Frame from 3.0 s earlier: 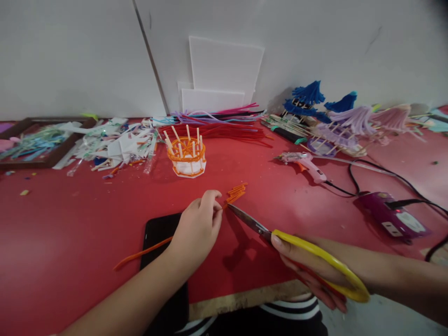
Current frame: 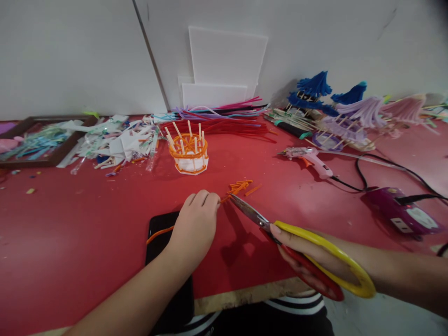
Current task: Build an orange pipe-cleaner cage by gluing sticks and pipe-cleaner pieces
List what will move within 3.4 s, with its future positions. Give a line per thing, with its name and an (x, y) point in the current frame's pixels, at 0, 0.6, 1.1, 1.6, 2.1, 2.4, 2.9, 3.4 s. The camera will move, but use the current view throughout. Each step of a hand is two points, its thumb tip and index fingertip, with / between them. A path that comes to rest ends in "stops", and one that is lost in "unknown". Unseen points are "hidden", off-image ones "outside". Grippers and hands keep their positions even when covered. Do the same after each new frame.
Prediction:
scissors with yellow and red handles: (274, 230) (272, 231) (274, 230) (298, 224) (295, 245) (308, 206) (291, 194) (291, 194)
long orange pipe cleaner: (183, 223) (185, 222) (184, 221) (191, 216) (196, 213) (196, 209) (244, 148) (241, 148)
left hand: (213, 204)/(217, 209) (214, 205)/(218, 209) (208, 206)/(215, 209) (217, 205)/(224, 207) (223, 208)/(233, 206) (222, 203)/(230, 201) (257, 144)/(264, 144) (224, 187)/(229, 185)
right hand: (264, 222)/(291, 265) (263, 223)/(297, 269) (265, 228)/(298, 264) (290, 219)/(311, 257) (290, 239)/(319, 282) (298, 213)/(324, 225) (315, 187)/(314, 191) (275, 164)/(265, 165)

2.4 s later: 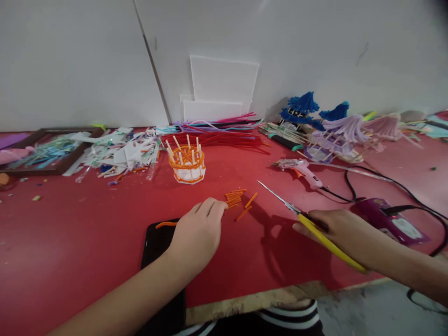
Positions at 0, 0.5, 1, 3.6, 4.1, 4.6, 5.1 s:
scissors with yellow and red handles: (301, 216) (280, 198) stops
long orange pipe cleaner: (193, 217) (240, 159) stops
orange pipe-cleaner and stick cage: (188, 163) (188, 163) (188, 163) hidden (204, 186) stops
pink hot glue gun: (301, 169) (301, 169) (301, 169) hidden (292, 228) (290, 223) (288, 219)
left hand: (217, 212)/(225, 209) (252, 156)/(258, 156) (220, 196)/(225, 194) unknown
right hand: (290, 223)/(315, 234) (306, 197)/(306, 201) (268, 175)/(259, 175) unknown

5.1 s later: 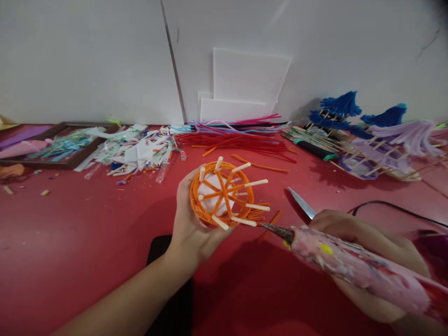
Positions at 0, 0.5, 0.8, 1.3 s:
pink hot glue gun: (354, 265) (351, 253) stops
right hand: (327, 246)/(320, 246) (316, 239)/(312, 232) (320, 241)/(319, 239) (319, 245)/(321, 245)

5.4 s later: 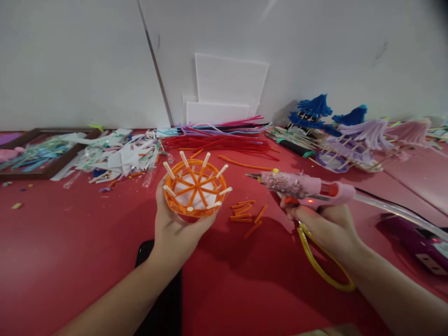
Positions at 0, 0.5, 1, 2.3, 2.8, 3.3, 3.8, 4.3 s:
orange pipe-cleaner and stick cage: (195, 189) (197, 187) (197, 186) (202, 190) (213, 197) (217, 201) stops
pink hot glue gun: (305, 188) (304, 164) (295, 181) (296, 187) stops
short orange pipe-cleaner piece: hidden hidden hidden (245, 204) (270, 185) (265, 196) (263, 197) (262, 198)
left hand: (216, 206)/(184, 177) (220, 204)/(185, 175) (221, 206)/(190, 182) (226, 209)/(185, 190) (226, 212)/(198, 187) (219, 214)/(214, 201) (217, 216)/(215, 205) (218, 217)/(216, 205)
right hand: (292, 207)/(287, 209) (306, 181)/(324, 188) (295, 186)/(293, 184) (250, 209)/(245, 211) (265, 184)/(273, 188) (260, 196)/(274, 204) stops

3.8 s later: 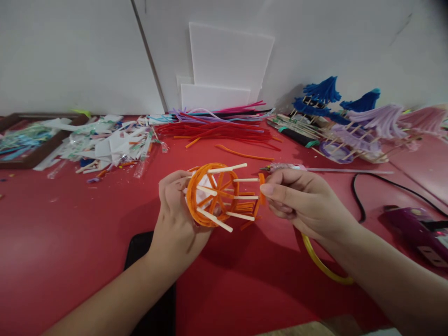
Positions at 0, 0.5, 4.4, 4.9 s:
orange pipe-cleaner and stick cage: (213, 194) (213, 195) (220, 180) (217, 181)
pink hot glue gun: (287, 169) (287, 169) (349, 174) (346, 185)
short orange pipe-cleaner piece: (262, 189) (262, 190) (247, 138) (251, 145)
right hand: (260, 187)/(272, 197) (258, 188)/(273, 200) (303, 186)/(307, 186) (315, 192)/(310, 194)

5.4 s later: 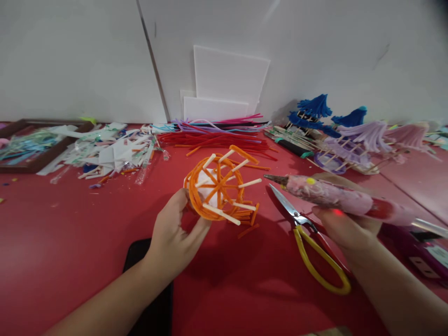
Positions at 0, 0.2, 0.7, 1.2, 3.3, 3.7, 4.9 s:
orange pipe-cleaner and stick cage: (214, 188) (212, 185) (210, 184) (207, 184) (208, 186) (207, 186) (207, 182)
pink hot glue gun: (335, 196) (332, 197) (328, 197) (322, 200) hidden (314, 198) (321, 216)
short orange pipe-cleaner piece: (244, 154) (238, 150) (237, 153) (236, 157) (240, 160) (238, 157) (230, 148)
left hand: (205, 210)/(206, 203) (205, 207)/(202, 206) (203, 206)/(202, 201) (201, 205)/(201, 196) (200, 208)/(204, 199) (201, 206)/(202, 193) (204, 206)/(203, 190)
right hand: (308, 203)/(298, 196) (310, 206)/(297, 192) (308, 202)/(299, 193) (310, 202)/(308, 200) unknown

